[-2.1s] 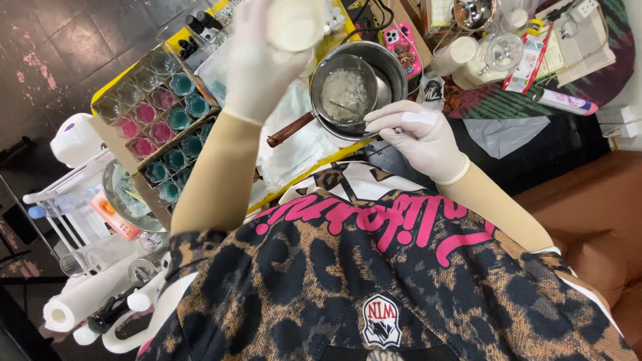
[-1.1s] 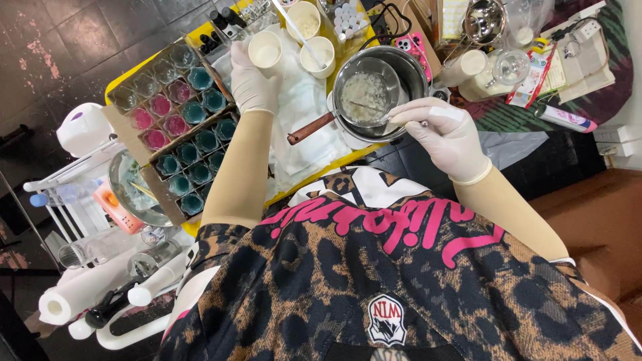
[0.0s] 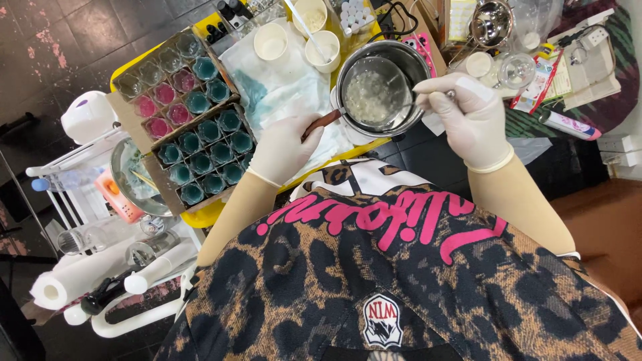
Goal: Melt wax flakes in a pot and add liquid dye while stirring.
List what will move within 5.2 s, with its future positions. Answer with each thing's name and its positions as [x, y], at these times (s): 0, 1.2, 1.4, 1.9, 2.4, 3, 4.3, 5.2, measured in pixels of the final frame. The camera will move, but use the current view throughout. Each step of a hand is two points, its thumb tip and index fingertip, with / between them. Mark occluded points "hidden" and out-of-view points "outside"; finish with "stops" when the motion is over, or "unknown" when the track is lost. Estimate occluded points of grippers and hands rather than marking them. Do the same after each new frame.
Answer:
thin metal stirring spoon: [409, 104] [393, 112] [383, 113] [385, 115] [385, 117] [395, 113] [407, 105] [393, 111]
right hand: [431, 94]/[423, 89] [411, 106]/[402, 107] [392, 109]/[384, 105] [397, 110]/[390, 107] [399, 113]/[392, 111] [408, 100]/[403, 98] [427, 101]/[419, 99] [407, 101]/[400, 100]

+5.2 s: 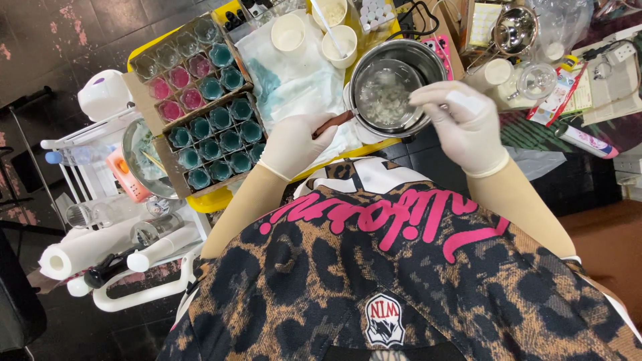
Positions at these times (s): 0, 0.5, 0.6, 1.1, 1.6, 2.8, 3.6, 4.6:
thin metal stirring spoon: [409, 112] [407, 116] [421, 113] [417, 110] [414, 109] [436, 102] [404, 117] [407, 121]
right hand: [425, 103]/[418, 101] [423, 110]/[416, 109] [440, 105]/[435, 103] [435, 104]/[431, 102] [431, 104]/[426, 102] [465, 87]/[452, 90] [420, 119]/[414, 117] [420, 128]/[415, 125]

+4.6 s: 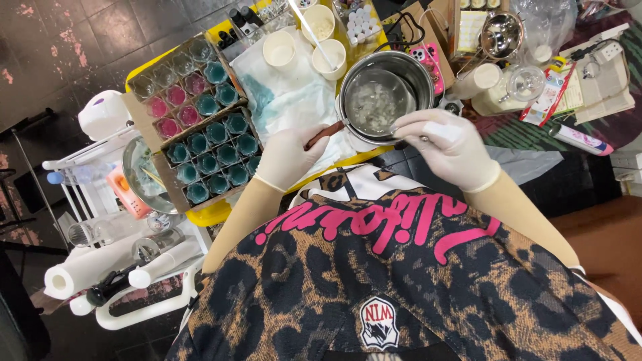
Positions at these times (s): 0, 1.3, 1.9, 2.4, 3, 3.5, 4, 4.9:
thin metal stirring spoon: [393, 130] [395, 127] [414, 109] [409, 124] [403, 131] [403, 128] [393, 132] [399, 123]
right hand: [406, 137]/[401, 134] [412, 130]/[405, 128] [434, 116]/[427, 114] [424, 120]/[421, 118] [420, 128]/[417, 129] [424, 123]/[417, 125] [408, 134]/[400, 132] [422, 121]/[414, 122]

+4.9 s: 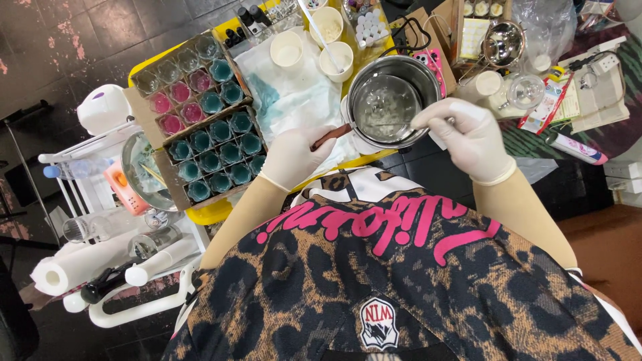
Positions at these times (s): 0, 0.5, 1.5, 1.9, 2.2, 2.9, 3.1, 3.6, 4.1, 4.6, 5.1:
thin metal stirring spoon: [407, 123] [420, 99] [418, 97] [423, 104] [420, 105] [429, 106] [430, 103] [431, 93] [426, 113] [410, 125] [408, 122]
right hand: [431, 123]/[422, 123] [448, 95]/[437, 97] [442, 91]/[434, 98] [444, 94]/[435, 103] [441, 92]/[433, 100] [457, 82]/[447, 89] [458, 82]/[447, 91] [464, 68]/[454, 77] [443, 99]/[435, 106] [423, 117]/[413, 119] [425, 116]/[416, 116]

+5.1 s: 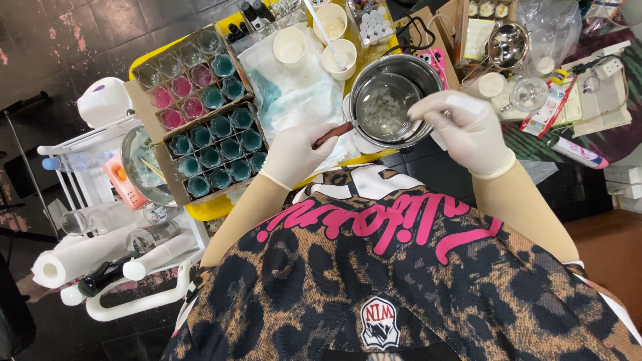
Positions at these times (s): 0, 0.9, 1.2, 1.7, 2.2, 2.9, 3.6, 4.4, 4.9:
thin metal stirring spoon: [410, 120] [417, 123] [434, 124] [437, 97] [436, 102] [436, 103] [438, 101] [441, 96] [440, 96]
left hand: [333, 140]/[338, 129] [334, 140]/[338, 130] [334, 141]/[338, 130] [336, 136]/[331, 120] [258, 35]/[256, 35] [272, 41]/[256, 37] [273, 44]/[255, 37] [263, 52]/[255, 48] [264, 58]/[263, 49]
right hand: [427, 115]/[418, 115] [432, 118]/[424, 118] [454, 115]/[445, 118] [480, 83]/[470, 74] [464, 96]/[451, 98] [465, 98]/[453, 93] [467, 93]/[457, 89] [471, 87]/[460, 86] [473, 86]/[461, 86]

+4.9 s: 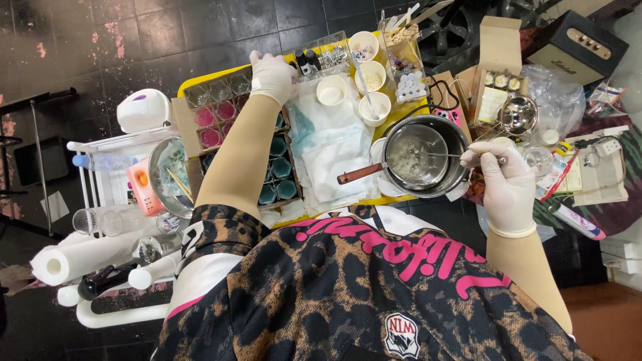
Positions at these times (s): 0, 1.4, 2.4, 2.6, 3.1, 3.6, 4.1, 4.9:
thin metal stirring spoon: [453, 155] [467, 162] [457, 158] [461, 156] [456, 160] [454, 159] [457, 160] [447, 161]
small pink dye bottle: hidden [443, 156] [446, 148] [449, 144] [442, 149] [431, 146] [439, 147] [392, 156]
left hand: [293, 90]/[294, 82] [431, 161]/[446, 154] [441, 147]/[427, 144] [443, 158]/[451, 127] [439, 156]/[435, 134] [423, 138]/[427, 130] [436, 172]/[449, 132] [394, 168]/[386, 153]
right hand: [484, 153]/[473, 151] [447, 162]/[446, 139] [434, 154]/[437, 141] [438, 150]/[439, 142] [434, 156]/[436, 148] [431, 155]/[431, 147] [446, 153]/[432, 138] [465, 166]/[451, 158]

